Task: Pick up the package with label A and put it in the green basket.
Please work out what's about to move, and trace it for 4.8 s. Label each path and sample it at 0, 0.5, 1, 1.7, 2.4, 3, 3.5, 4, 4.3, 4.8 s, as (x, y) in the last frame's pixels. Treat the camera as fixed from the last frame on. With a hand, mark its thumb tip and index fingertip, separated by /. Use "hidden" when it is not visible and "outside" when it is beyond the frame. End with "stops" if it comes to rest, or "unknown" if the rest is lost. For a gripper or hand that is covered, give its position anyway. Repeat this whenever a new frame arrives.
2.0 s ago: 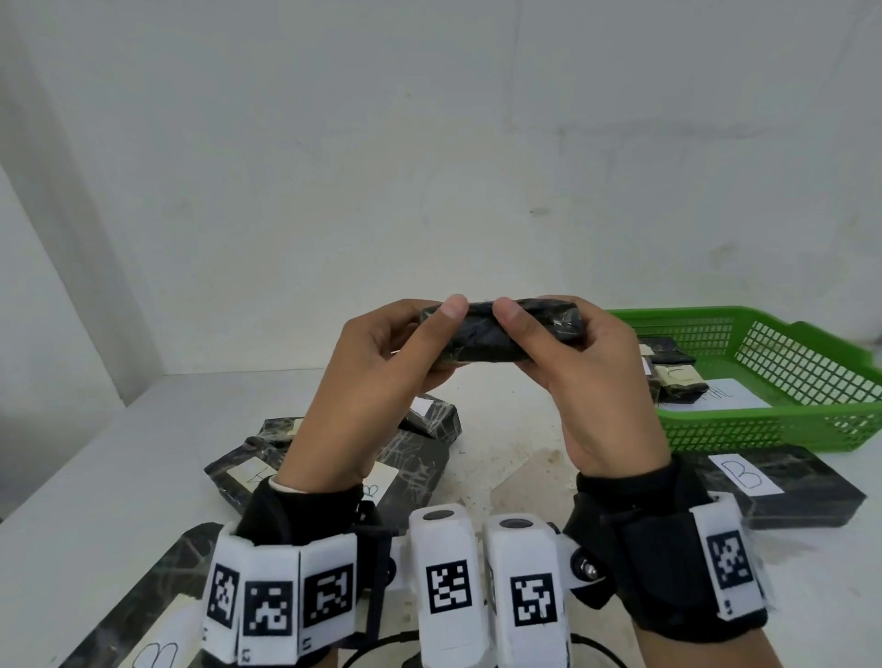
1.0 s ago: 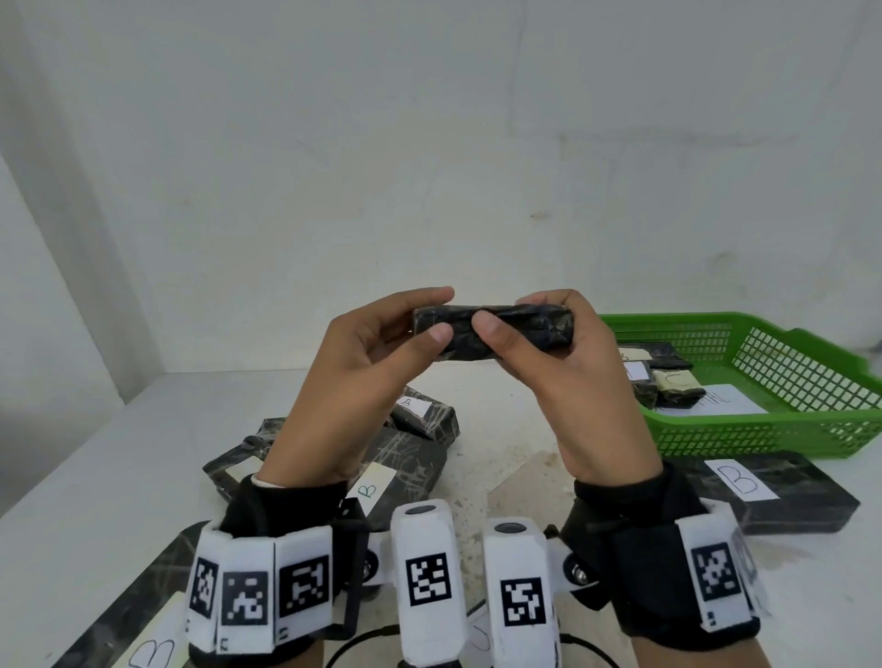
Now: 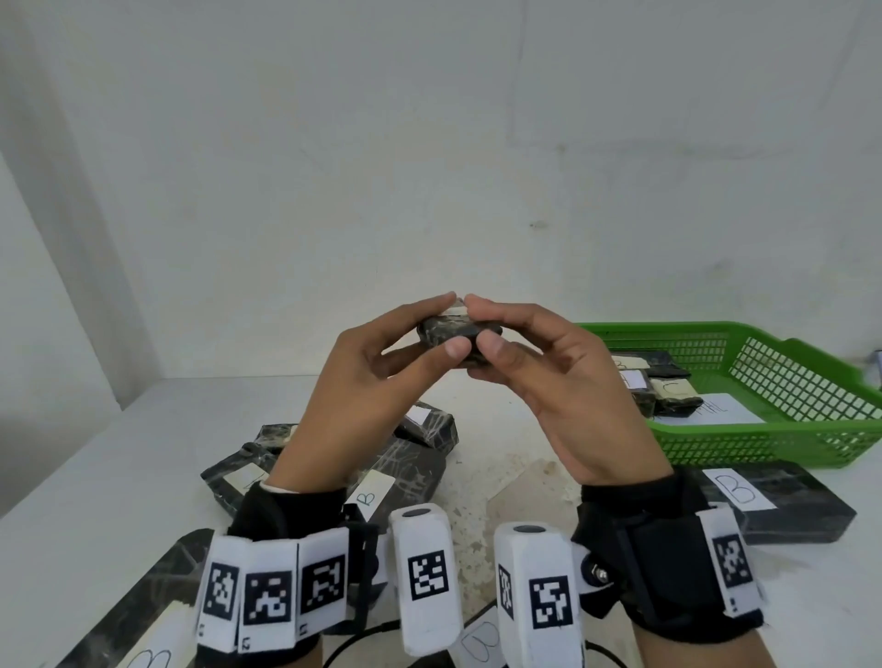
small black wrapped package labeled A: (459, 335) (472, 337) (473, 345) (473, 351) (455, 359) (464, 338) (474, 348) (469, 354) (473, 359) (472, 344)
left hand: (463, 345)/(462, 296) (447, 331)/(472, 317) (450, 327)/(480, 326) (464, 336)/(472, 337) (439, 381)/(419, 303) (446, 350)/(449, 327) (449, 342)/(456, 338) (460, 336)/(466, 349) (450, 343)/(459, 361) (436, 332)/(448, 340)
right hand: (492, 342)/(472, 310) (504, 316)/(476, 317) (497, 320)/(476, 325) (486, 322)/(470, 337) (473, 339)/(492, 304) (483, 339)/(475, 318) (502, 323)/(475, 333) (483, 338)/(479, 332) (491, 338)/(478, 341) (506, 326)/(485, 315)

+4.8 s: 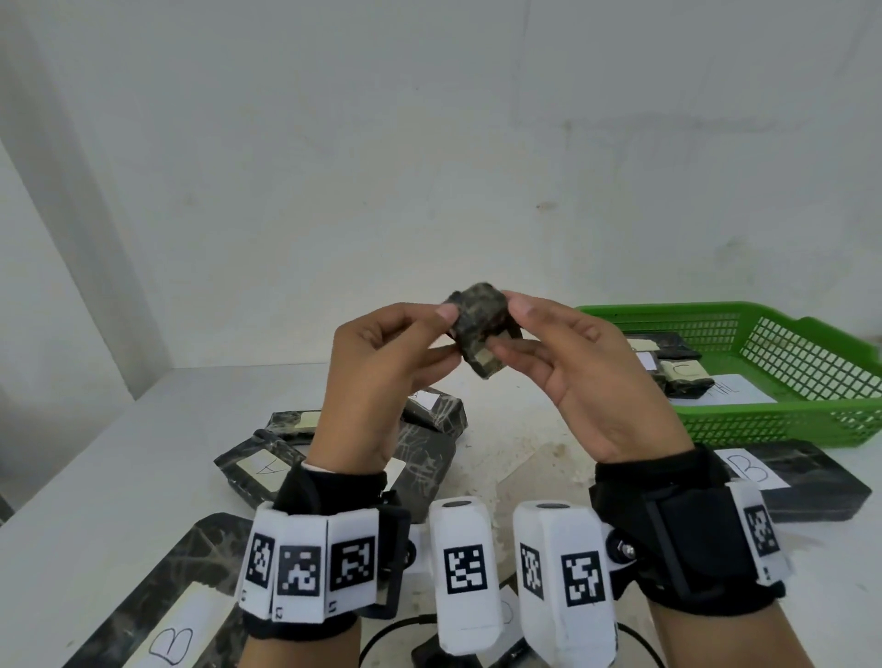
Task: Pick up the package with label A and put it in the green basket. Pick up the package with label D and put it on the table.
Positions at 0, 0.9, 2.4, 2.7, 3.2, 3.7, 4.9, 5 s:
small black wrapped package labeled A: (481, 326) (579, 325) (718, 341) (714, 348) stops
slim flat black package with white B/D label: (509, 620) (509, 620) hidden hidden hidden hidden (482, 615) (483, 613)
left hand: (445, 314)/(457, 322) (503, 343)/(518, 328) (621, 353)/(607, 333) (622, 352)/(607, 330) (620, 355)/(606, 331) (617, 354)/(597, 334) (446, 555)/(444, 547) (449, 550)/(447, 546)
right hand: (516, 307)/(494, 297) (617, 320)/(610, 303) (726, 337)/(758, 341) (722, 349)/(749, 352) (725, 357)/(730, 349) (748, 309)/(747, 313) (505, 609)/(540, 591) (510, 609)/(542, 595)

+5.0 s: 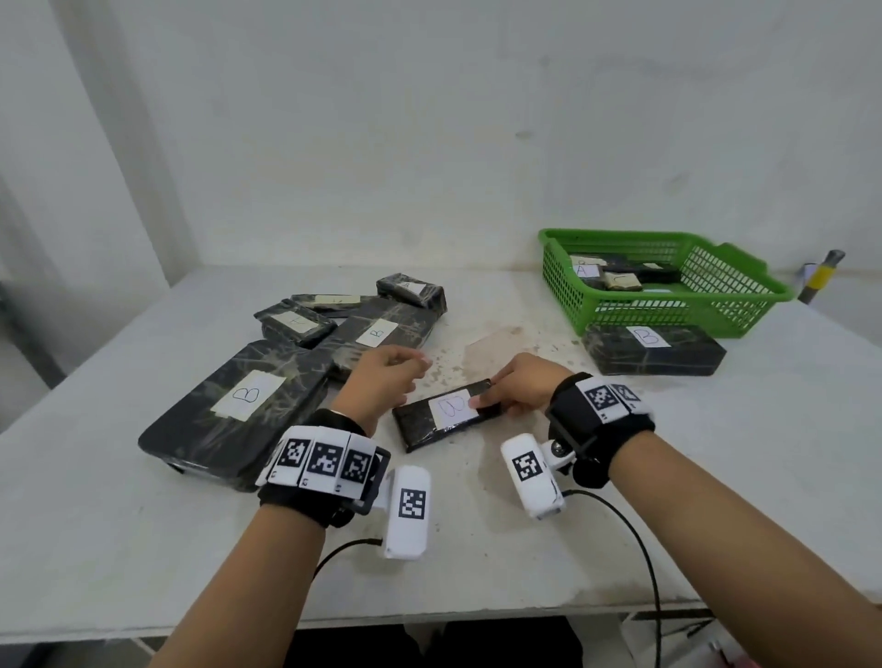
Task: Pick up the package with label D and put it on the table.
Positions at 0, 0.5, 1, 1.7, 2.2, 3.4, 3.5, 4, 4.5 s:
slim flat black package with white B/D label: (449, 413) (463, 349) (456, 330) (454, 336) (449, 340) (453, 324) (453, 324) (451, 333) (457, 336)
left hand: (427, 356)/(426, 357) (433, 333)/(431, 328) (418, 321)/(426, 311) (407, 317)/(431, 323) (415, 324)/(431, 330) (439, 327)/(425, 310) (446, 326)/(427, 308) (438, 319)/(424, 312) (438, 324)/(429, 323)
right hand: (466, 403)/(490, 405) (491, 346)/(494, 342) (496, 320)/(475, 319) (504, 311)/(468, 317) (488, 304)/(463, 328) (480, 312)/(476, 303) (471, 320)/(476, 306) (456, 345)/(476, 323) (464, 319)/(479, 326)

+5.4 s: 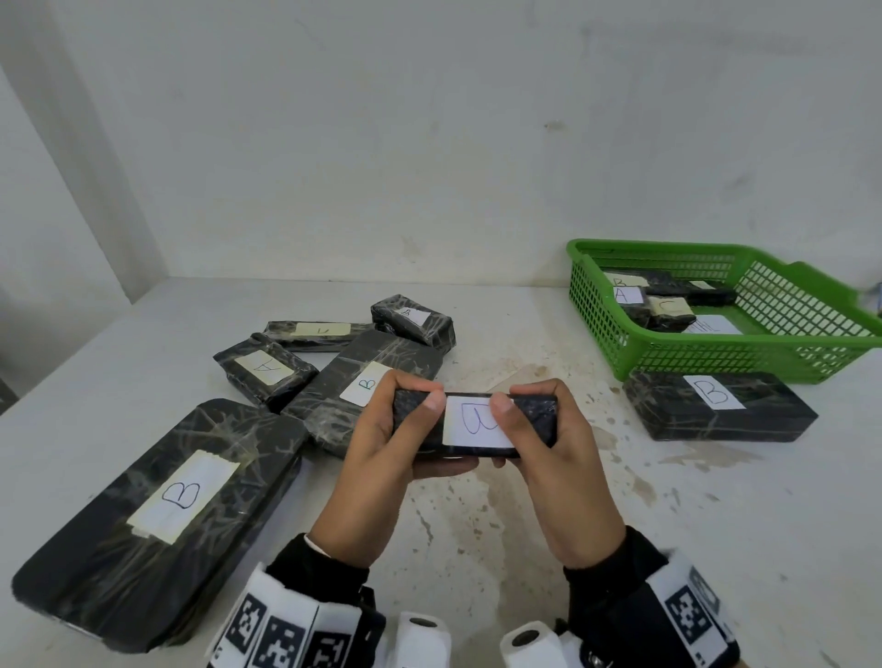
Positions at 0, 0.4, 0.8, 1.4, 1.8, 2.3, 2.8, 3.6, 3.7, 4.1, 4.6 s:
slim flat black package with white B/D label: (475, 421) (472, 419) (458, 402) (465, 389) (472, 382) (460, 385) (457, 402) (475, 411) stops
left hand: (444, 393)/(438, 397) (442, 394)/(436, 390) (428, 385)/(418, 365) (431, 392)/(428, 356) (416, 398)/(429, 364) (401, 380)/(425, 370) (414, 390)/(424, 395) (454, 416)/(437, 409) (460, 413)/(439, 413) (461, 421)/(430, 419) (451, 417)/(439, 408)
right hand: (500, 406)/(505, 403) (513, 399)/(501, 403) (509, 398)/(491, 377) (522, 400)/(517, 339) (527, 397)/(532, 330) (512, 398)/(507, 349) (535, 387)/(496, 376) (517, 396)/(504, 400) (520, 396)/(504, 400) (496, 415)/(499, 405) (497, 415)/(506, 403)

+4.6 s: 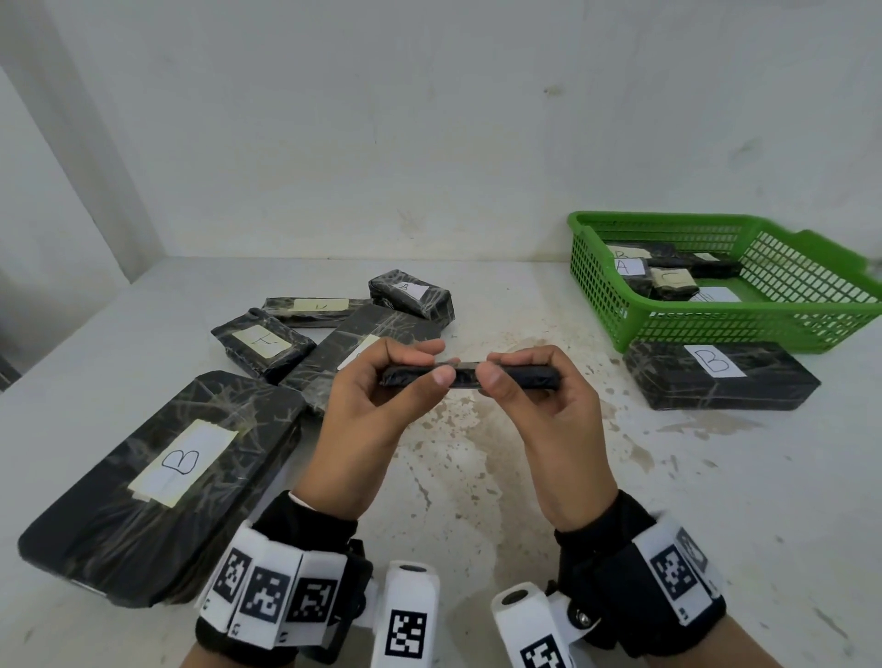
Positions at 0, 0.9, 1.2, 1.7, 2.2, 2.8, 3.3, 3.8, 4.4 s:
slim flat black package with white B/D label: (469, 376) (465, 367) (458, 366) (462, 372) (474, 379) (479, 386) (479, 375) (463, 353) (461, 347)
left hand: (444, 379)/(433, 372) (394, 345)/(410, 321) (394, 348)/(408, 316) (403, 349)/(434, 346) (426, 358)/(448, 360) (449, 375)/(444, 371) (448, 381)/(448, 356) (424, 367)/(432, 335) (402, 343)/(431, 330)
right hand: (491, 379)/(501, 369) (507, 361)/(519, 310) (522, 354)/(492, 333) (530, 344)/(487, 347) (517, 353)/(495, 356) (501, 358)/(498, 360) (493, 363)/(497, 353) (513, 361)/(515, 316) (528, 347)/(517, 313)

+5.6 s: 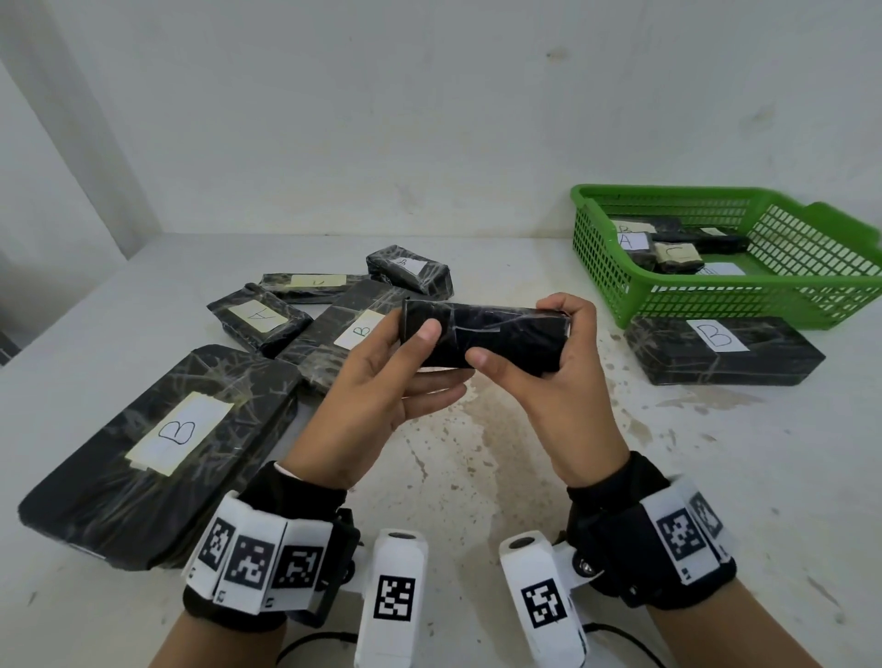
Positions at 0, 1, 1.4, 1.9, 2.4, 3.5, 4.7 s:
slim flat black package with white B/D label: (485, 337) (465, 337) (479, 341) (483, 346) (483, 349) (469, 331) (472, 351)
left hand: (432, 332)/(453, 318) (406, 326)/(420, 326) (431, 339)/(408, 326) (434, 337)/(402, 323) (443, 342)/(421, 337) (408, 312)/(417, 298) (454, 355)/(460, 332)
right hand: (474, 354)/(536, 309) (523, 302)/(493, 319) (515, 318)/(500, 328) (495, 340)/(502, 338) (489, 348)/(509, 336) (548, 314)/(520, 305) (496, 340)/(479, 326)

